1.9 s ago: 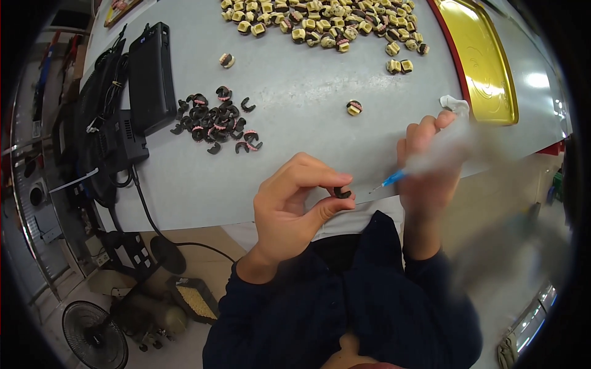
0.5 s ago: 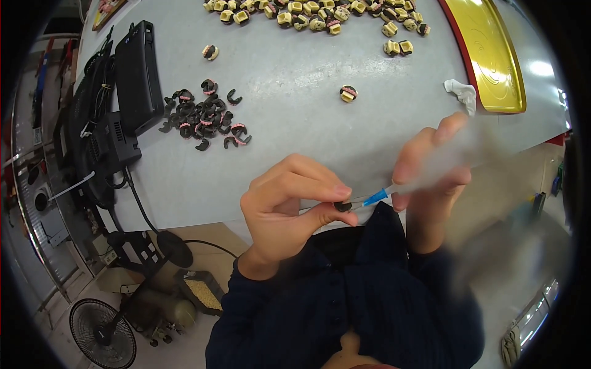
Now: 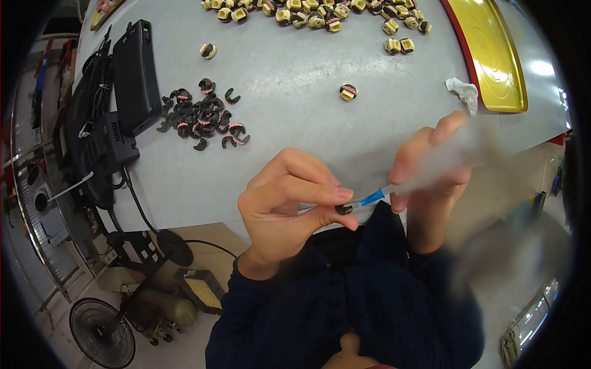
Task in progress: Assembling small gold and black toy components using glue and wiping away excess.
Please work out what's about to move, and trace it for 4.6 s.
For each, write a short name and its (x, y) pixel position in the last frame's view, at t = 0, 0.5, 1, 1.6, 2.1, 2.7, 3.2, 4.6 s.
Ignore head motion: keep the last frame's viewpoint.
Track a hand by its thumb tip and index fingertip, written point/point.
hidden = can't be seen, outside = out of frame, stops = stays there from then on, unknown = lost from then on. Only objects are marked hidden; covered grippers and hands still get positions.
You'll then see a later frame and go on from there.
glue bottle with blue nozzle: (434, 164) (435, 165) (433, 165) (448, 102) (420, 85) stops
black C-shaped toy piece: (344, 209) (344, 208) (344, 207) (320, 201) (323, 199) (337, 194) (317, 196) (331, 200)
left hand: (356, 213)/(346, 197) (357, 216)/(348, 192) (358, 218)/(347, 192) (341, 220)/(322, 186) (342, 212)/(329, 186) (348, 210)/(337, 184) (339, 206)/(323, 181) (346, 212)/(330, 193)
right hand: (479, 173)/(433, 131) (480, 172)/(436, 128) (481, 173)/(439, 125) (428, 112)/(461, 89) (490, 49)/(486, 38) outside (473, 51)/(467, 31) (351, 203)/(348, 180)

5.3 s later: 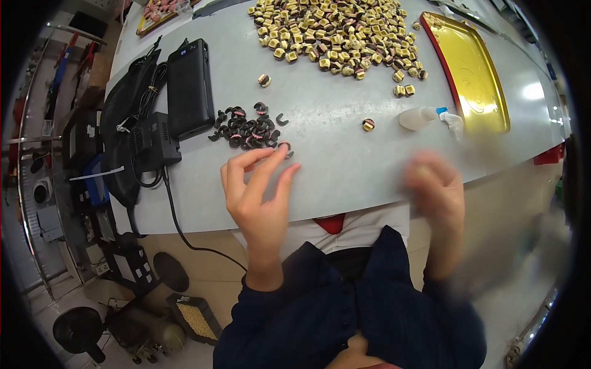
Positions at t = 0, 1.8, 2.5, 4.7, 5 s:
pale gold toy body: (422, 173) (420, 87) stops
black C-shaped toy piece: (285, 149) (352, 185) (370, 186) (362, 201) (361, 201)
left hand: (295, 169)/(285, 150) (345, 189)/(349, 177) (356, 192)/(366, 176) (367, 212)/(363, 188) (367, 212)/(363, 188)
right hand: (423, 174)/(412, 156) (381, 202)/(389, 177) (379, 194)/(380, 188) unknown

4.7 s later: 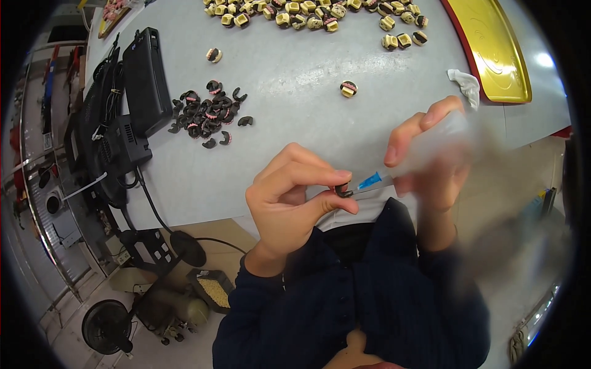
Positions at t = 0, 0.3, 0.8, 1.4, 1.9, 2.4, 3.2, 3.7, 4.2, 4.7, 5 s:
glue bottle with blue nozzle: hidden hidden (430, 148) (432, 143) (440, 97) (414, 92) stops
black C-shaped toy piece: (343, 191) (342, 191) (344, 193) (342, 193) (327, 187) (326, 185) (329, 188) (333, 188) (308, 191) (338, 203) (357, 192)
pale gold toy body: hidden hidden hidden hidden hidden hidden (491, 3) (381, 180) (318, 191) (345, 203) (363, 191)
left hand: (354, 202)/(344, 175) (354, 202)/(344, 175) (355, 200)/(344, 175) (354, 204)/(340, 179) (342, 206)/(328, 176) (339, 200)/(332, 176) (343, 201)/(330, 176) (349, 203)/(331, 176) (323, 209)/(307, 179) (343, 201)/(338, 189) (355, 197)/(353, 177)

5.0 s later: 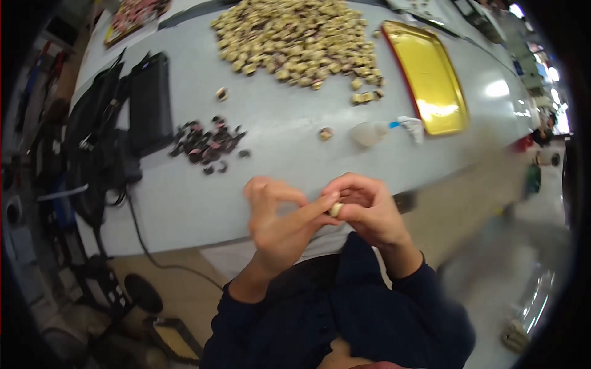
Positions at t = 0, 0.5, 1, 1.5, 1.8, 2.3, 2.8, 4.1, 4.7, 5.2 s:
glue bottle with blue nozzle: (371, 133) (371, 133) (371, 133) (371, 133) (371, 133) (363, 137) (368, 141) (368, 153) (366, 157) (365, 158)
pale gold toy body: (335, 209) (409, 166) (382, 116) hidden hidden hidden hidden hidden hidden hidden
black C-shaped toy piece: (209, 171) (209, 171) (209, 171) (205, 176) (203, 179) (252, 175) (297, 171) stops
black C-shaped toy piece: (244, 153) (244, 153) (244, 153) (244, 153) (244, 153) (244, 153) hidden (298, 197) (307, 204) (306, 205)
left hand: (328, 218)/(328, 198) (231, 198)/(227, 188) (208, 184)/(197, 168) (217, 179)/(209, 174) (211, 181)/(204, 176) (237, 187)/(236, 172) (251, 187)/(252, 178) (309, 211)/(292, 190) (319, 220)/(307, 195) (321, 223)/(305, 198)
right hand: (336, 213)/(322, 191) (409, 169)/(404, 161) (383, 121)/(381, 104) (392, 133)/(390, 104) (372, 154)/(385, 116) (360, 150)/(359, 122) (365, 150)/(365, 121) (404, 148)/(366, 133) (401, 157)/(365, 143) (401, 157)/(363, 145)

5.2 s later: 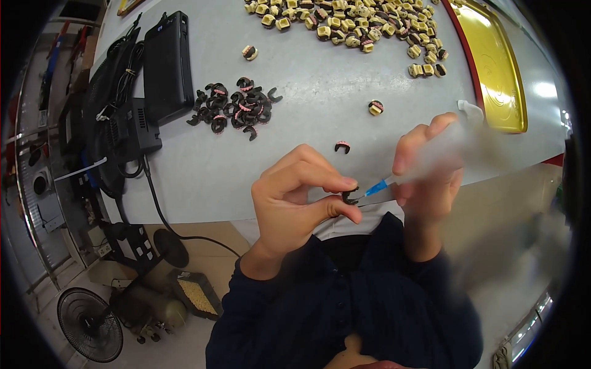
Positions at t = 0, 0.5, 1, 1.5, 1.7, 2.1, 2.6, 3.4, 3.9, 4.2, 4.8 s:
glue bottle with blue nozzle: (432, 155) (436, 155) (444, 151) (433, 116) (421, 113) stops
black C-shaped toy piece: (349, 196) (352, 196) (342, 196) (323, 190) (315, 192) (322, 184) (317, 188) (348, 203) (347, 209) (347, 207) (381, 140)
pale gold toy body: hidden hidden hidden hidden hidden hidden hidden (364, 201) (359, 207) (357, 206) (457, 182)
left hand: (363, 216)/(349, 185) (368, 220)/(346, 189) (356, 219)/(339, 187) (332, 217)/(311, 181) (323, 218)/(303, 182) (332, 201)/(312, 172) (330, 206)/(310, 176) (357, 211)/(346, 187) (356, 217)/(349, 197) (358, 217)/(347, 196) (357, 172)/(355, 138)
right hand: (473, 162)/(427, 131) (474, 161)/(430, 130) (479, 154)/(439, 125) (424, 126)/(452, 104) (419, 128)/(440, 103) (480, 27)/(484, 20) (474, 7)/(476, 5) (369, 206)/(373, 184) (361, 209)/(364, 193) (361, 208)/(361, 188) (456, 184)/(444, 155)

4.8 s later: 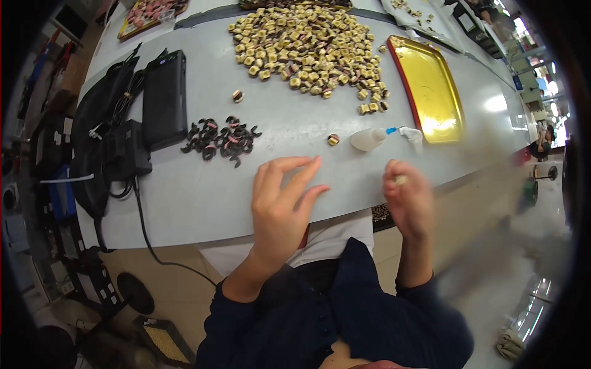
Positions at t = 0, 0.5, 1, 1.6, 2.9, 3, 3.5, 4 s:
glue bottle with blue nozzle: (368, 139) (368, 139) (372, 144) (383, 150) (382, 167) (381, 168) (384, 165) (386, 163)
black C-shaped toy piece: hidden hidden hidden (304, 184) (320, 196) stops
black C-shaped toy piece: (337, 160) (349, 127) stops
pale gold toy body: (400, 180) (349, 127) stops
left hand: (320, 191)/(317, 162) (308, 179)/(312, 168) (318, 183)/(319, 170) (308, 187)/(308, 168) (323, 202)/(305, 170) stops
right hand: (402, 187)/(388, 168) (390, 138)/(393, 106) (372, 149)/(373, 126) (399, 154)/(376, 126) (397, 164)/(379, 150) (397, 164)/(379, 150) (400, 163)/(382, 149) (403, 162)/(385, 148)

